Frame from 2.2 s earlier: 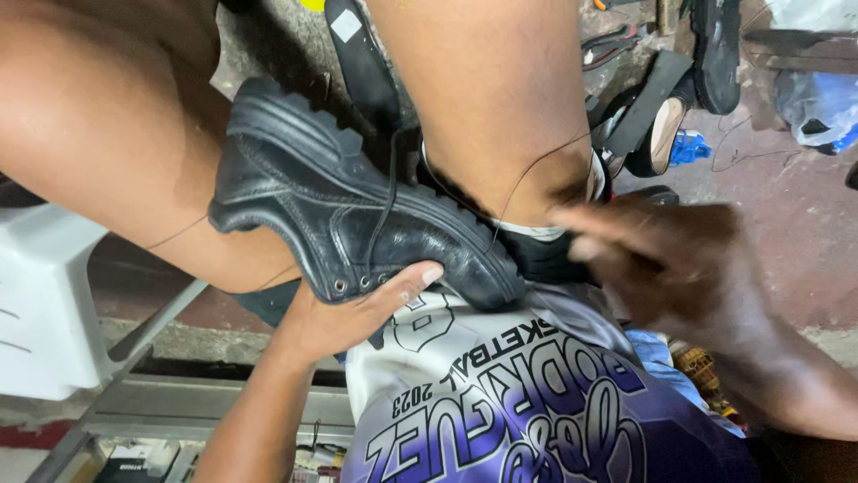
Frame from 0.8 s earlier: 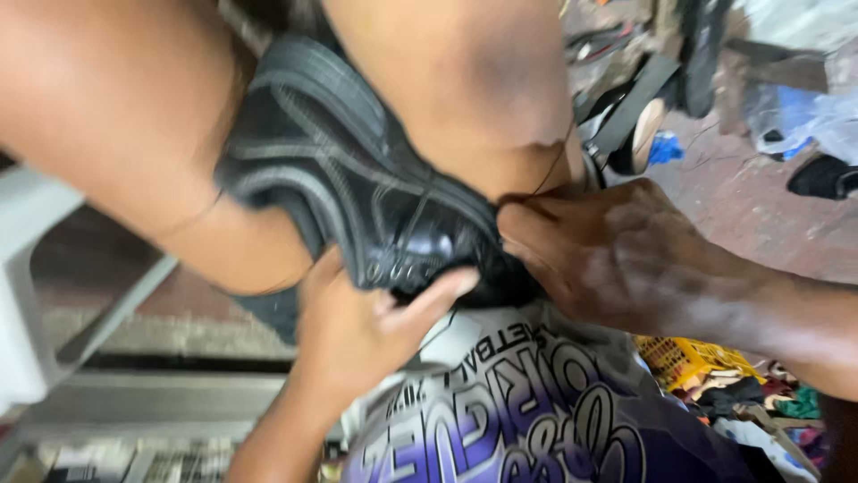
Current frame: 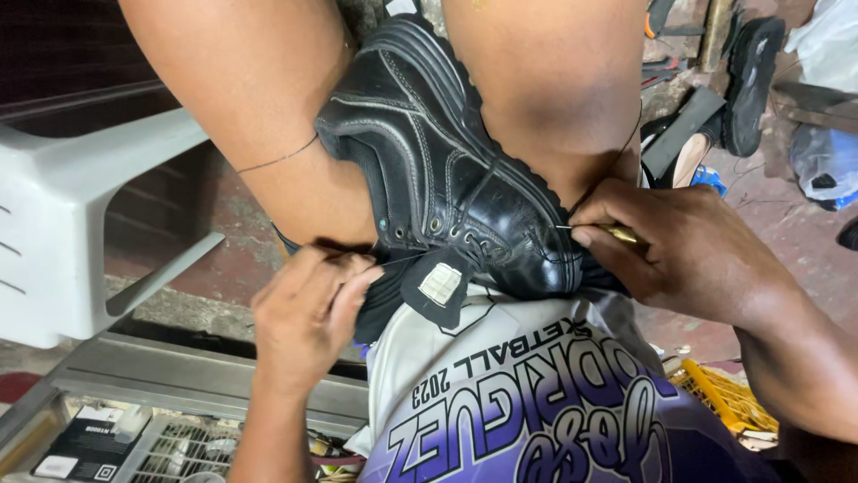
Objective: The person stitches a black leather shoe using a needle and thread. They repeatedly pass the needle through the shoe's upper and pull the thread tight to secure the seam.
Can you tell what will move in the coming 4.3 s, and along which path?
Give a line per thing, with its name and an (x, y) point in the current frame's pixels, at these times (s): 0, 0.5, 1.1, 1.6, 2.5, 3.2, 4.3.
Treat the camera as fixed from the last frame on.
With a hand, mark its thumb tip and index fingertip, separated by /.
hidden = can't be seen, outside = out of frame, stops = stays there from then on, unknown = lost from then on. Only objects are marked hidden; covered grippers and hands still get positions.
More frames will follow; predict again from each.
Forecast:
black leather shoe: (445, 181) (437, 184) (425, 173) (422, 172) (464, 149) (461, 137) (460, 139)
brass-handled stitching awl: (606, 232) (555, 234) (554, 227) (557, 224) hidden (576, 245) (660, 231)
black thread: (275, 161) (258, 176) (257, 174) (259, 173) (562, 219) (514, 224) (563, 219)
left hand: (375, 271)/(357, 268) (427, 235)/(422, 236) (443, 246)/(450, 225) (447, 246)/(450, 229) (577, 268)/(572, 225) (531, 218)/(541, 191) (595, 276)/(572, 111)
right hand: (588, 245)/(589, 222) (574, 248)/(583, 243) (583, 261)/(574, 232) (595, 244)/(578, 211) (615, 252)/(687, 237) (564, 264)/(562, 235) (646, 241)/(638, 193)

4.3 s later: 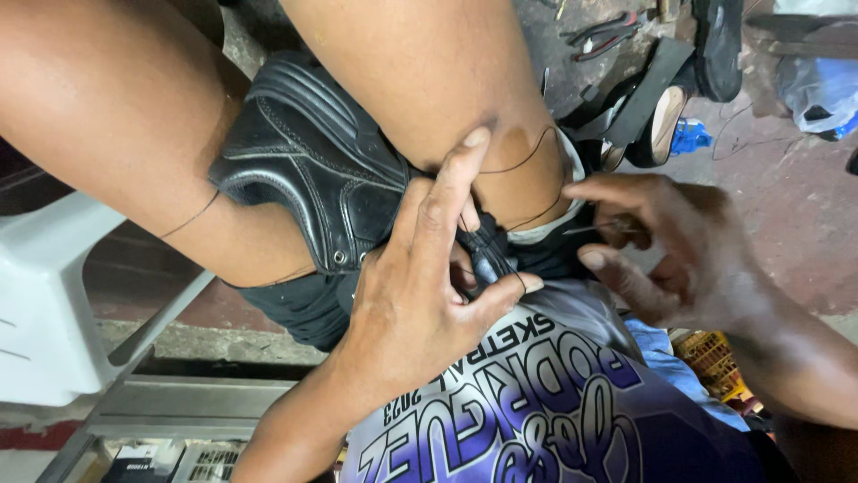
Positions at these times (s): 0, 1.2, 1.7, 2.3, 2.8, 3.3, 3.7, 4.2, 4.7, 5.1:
black leather shoe: (346, 181) (360, 205) (358, 194) (371, 192) (366, 191) (362, 190) (338, 186) (356, 191) (358, 182) (346, 178)
brass-handled stitching awl: (610, 227) (534, 246) (531, 248) hidden hidden (505, 237) (455, 213) (477, 227) (496, 238) (483, 238)
black thread: (516, 221) (200, 215) (232, 269) (525, 222) (534, 235) (522, 146) (511, 155) (576, 167) (527, 181) (527, 181)
left hand: (532, 289)/(470, 130) (270, 298)/(286, 295) (86, 270)/(61, 308) (386, 267)/(377, 249) (376, 261)/(350, 273) (380, 270)/(388, 249) (382, 277)/(382, 274) (431, 251)/(425, 226) (420, 254)/(410, 231) (422, 257)/(414, 238)
right hand: (599, 237)/(583, 190) (480, 279)/(492, 208) (475, 280)/(486, 211) (529, 309)/(531, 187) (582, 235)/(587, 245) (464, 252)/(489, 262) (414, 207)/(449, 218) (774, 84)/(729, 90) (565, 251)/(514, 227) (537, 259)/(496, 228)

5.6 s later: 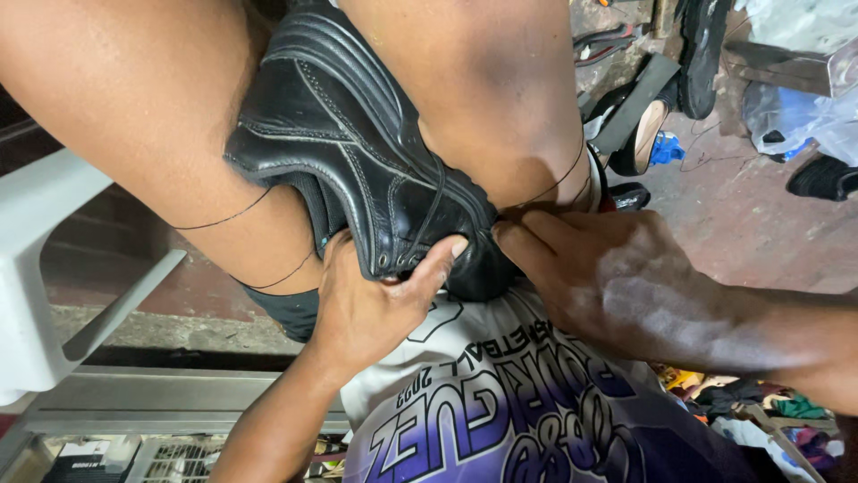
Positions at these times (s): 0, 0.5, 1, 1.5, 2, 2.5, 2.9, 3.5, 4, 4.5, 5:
black leather shoe: (375, 164) (366, 178) (397, 188) (404, 186) (407, 187) (386, 181) (391, 173) (386, 170) (381, 173) (377, 179) (370, 163)
brass-handled stitching awl: (517, 237) (530, 239) (563, 238) (570, 234) (573, 234) (522, 237) (515, 239) (511, 233) (520, 229) (623, 210) (544, 245)
black thread: (556, 181) (203, 226) (227, 213) (233, 216) (232, 218) (224, 218) (236, 215) (227, 206) (222, 215) (541, 215) (528, 227)
left hand: (456, 252)/(441, 242) (213, 297)/(232, 318) (324, 280)/(303, 267) (332, 279)/(300, 268) (302, 294)/(280, 291) (361, 270)/(366, 255) (410, 255)/(410, 237) (413, 261)/(416, 234) (412, 264)/(419, 239) (302, 276)/(268, 243) (524, 250)/(531, 235)
right hand: (539, 272)/(498, 219) (512, 245)/(527, 240) (543, 253)/(538, 227) (549, 248)/(548, 228) (547, 247)/(550, 226) (533, 252)/(544, 235) (539, 250)/(545, 246) (535, 250)/(538, 236) (565, 243)/(547, 210) (598, 230)/(673, 219) (556, 267)/(569, 246)

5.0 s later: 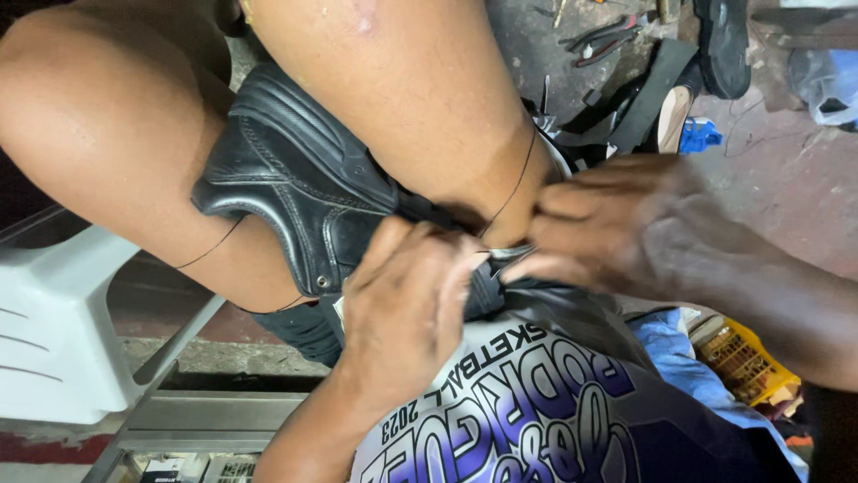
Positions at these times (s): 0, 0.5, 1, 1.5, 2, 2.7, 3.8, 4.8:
black leather shoe: (328, 190) (319, 192) (313, 192) (321, 209) (363, 205) (342, 201) (347, 194) (344, 205)
brass-handled stitching awl: (512, 251) (581, 248) (561, 247) (539, 246) (531, 247) (508, 249) (570, 216) (473, 203)
black thread: (489, 235) (504, 247) (486, 277) (465, 194) (251, 214) (262, 273) (493, 135) (477, 98)
left hand: (473, 257)/(475, 242) (478, 291)/(473, 184) (503, 293)/(424, 175) (344, 312)/(328, 273) (312, 312)/(307, 313) (122, 292)/(75, 308) (359, 291)/(357, 265) (349, 283)/(356, 246)
right hand: (525, 271)/(537, 250) (563, 282)/(570, 278) (637, 154)/(631, 131) (548, 246)/(522, 207) (483, 273)/(488, 207) (448, 280)/(444, 209) (538, 234)/(547, 250) (435, 220)/(447, 229)

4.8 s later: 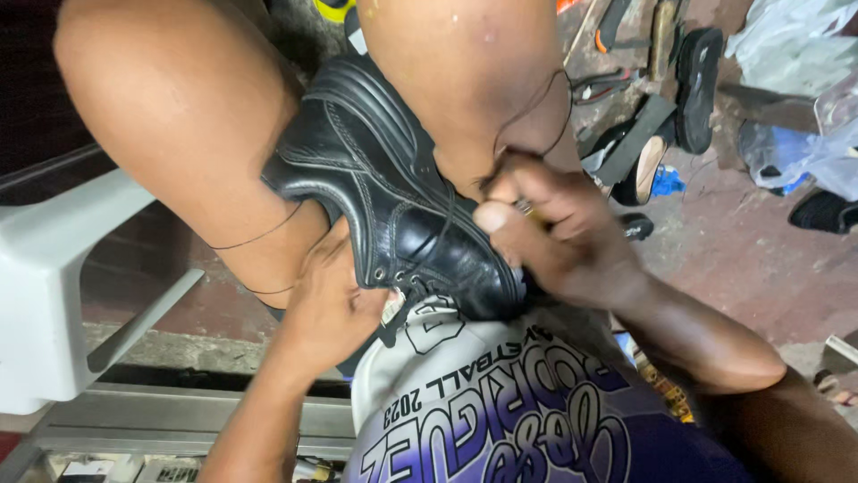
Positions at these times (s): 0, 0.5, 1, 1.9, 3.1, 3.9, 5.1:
black leather shoe: (395, 199) (394, 194) (388, 194) (385, 192) (416, 202) (416, 198) (400, 195)
brass-handled stitching awl: (526, 208) (699, 109) (500, 254) hidden (566, 236) (567, 235) (503, 248)
black thread: (534, 114) (563, 215) (275, 254) (275, 254) (275, 254) (288, 301) (277, 224)
left hand: (388, 275)/(400, 239) (431, 258)/(427, 241) (430, 256)/(425, 240) (448, 259)/(436, 253) (133, 319)/(116, 301) (183, 307)/(158, 283) (419, 269)/(410, 260)
right hand: (489, 220)/(495, 230) (648, 220)/(637, 209) (555, 270)/(513, 246) (513, 254)/(503, 250) (535, 254)/(535, 233) (539, 251)/(538, 231) (527, 269)/(527, 248)

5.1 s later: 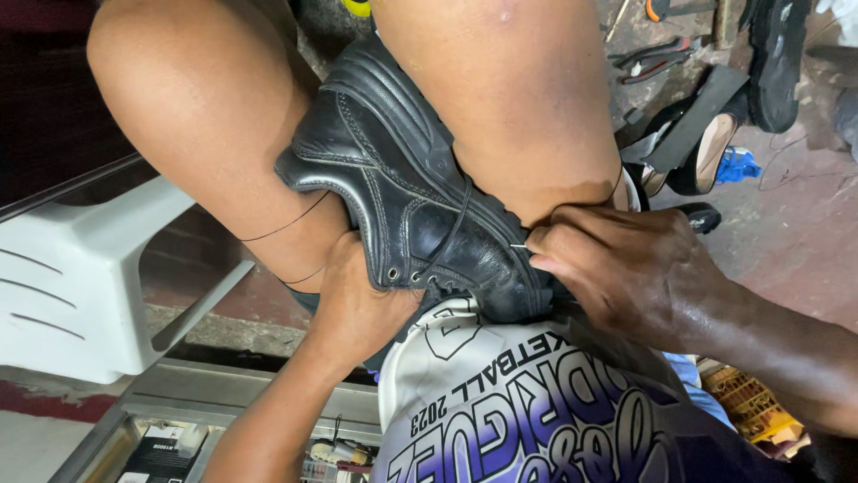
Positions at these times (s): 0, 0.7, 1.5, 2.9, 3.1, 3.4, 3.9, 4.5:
black leather shoe: (413, 190) (414, 194) (409, 188) (394, 173) (391, 175) (398, 173) (404, 200) (407, 188)
brass-handled stitching awl: (523, 247) (526, 242) (555, 259) hidden hidden (544, 267) (556, 252) (560, 250)
black thread: (288, 221) (288, 222) (546, 236) (560, 197) (551, 179) (550, 268) (342, 321) (287, 218)
left hand: (433, 267)/(424, 258) (435, 262)/(432, 249) (479, 315)/(466, 293) (544, 296)/(503, 151) (548, 286)/(503, 148) (538, 292)/(533, 197) (361, 313)/(349, 312) (249, 274)/(205, 310)
right hand: (548, 270)/(549, 247) (552, 244)/(555, 236) (583, 264)/(665, 245) (678, 164)/(672, 164) (739, 171)/(710, 174) (586, 267)/(563, 235) (507, 288)/(514, 212) (496, 282)/(508, 221)

